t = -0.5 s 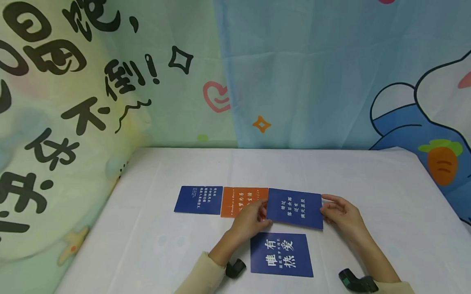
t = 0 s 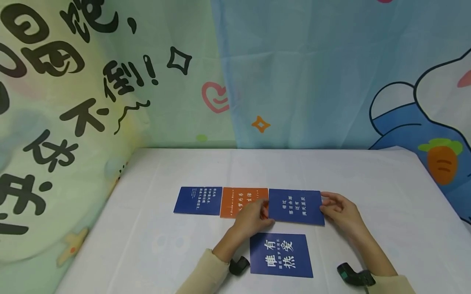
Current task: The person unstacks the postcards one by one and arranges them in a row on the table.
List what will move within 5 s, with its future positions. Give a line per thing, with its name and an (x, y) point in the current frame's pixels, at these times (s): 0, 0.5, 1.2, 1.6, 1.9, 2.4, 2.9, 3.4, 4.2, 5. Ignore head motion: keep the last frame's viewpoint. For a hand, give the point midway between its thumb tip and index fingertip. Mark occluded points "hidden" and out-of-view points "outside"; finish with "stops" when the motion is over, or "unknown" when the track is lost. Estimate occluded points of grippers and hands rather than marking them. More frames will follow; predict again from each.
left hand: (279, 208) (280, 207) (279, 207) (280, 207) (280, 208) (281, 208) (280, 208) (276, 210) (268, 218) (259, 247)
right hand: (327, 198) (327, 195) (327, 196) (327, 196) (328, 197) (327, 197) (328, 199) (329, 203) (319, 221) (312, 233)

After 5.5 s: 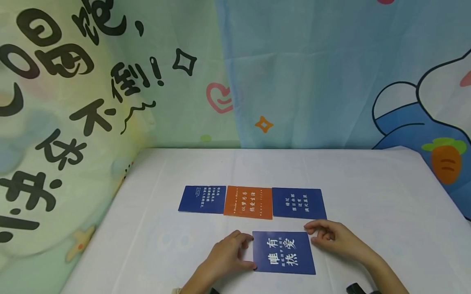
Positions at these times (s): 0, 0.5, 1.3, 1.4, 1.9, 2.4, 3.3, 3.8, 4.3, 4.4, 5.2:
blue postcard with large white characters 唯有热爱: (283, 252) (283, 252) (285, 252) (285, 252) (285, 249) (287, 246) (297, 237) (309, 233) (319, 227) (321, 226) (332, 212)
left hand: (263, 249) (263, 249) (265, 248) (265, 248) (266, 241) (267, 240) (279, 235) (289, 231) (298, 226) (300, 224) (313, 215)
right hand: (314, 229) (314, 229) (315, 226) (315, 226) (317, 225) (319, 224) (330, 218) (343, 212) (355, 211) (357, 210) (362, 212)

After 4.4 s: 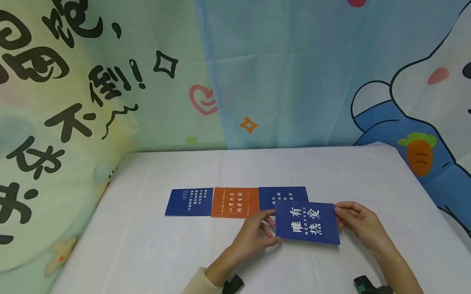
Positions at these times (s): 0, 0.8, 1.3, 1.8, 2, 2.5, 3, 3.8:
blue postcard with large white characters 唯有热爱: (306, 222) (317, 208) (326, 206) (332, 204) (334, 203) (339, 203) (339, 204) (335, 204)
left hand: (286, 222) (298, 212) (307, 209) (312, 209) (314, 208) (319, 207) stops
right hand: (340, 205) (344, 207) (353, 206) (358, 204) (360, 203) (365, 204) stops

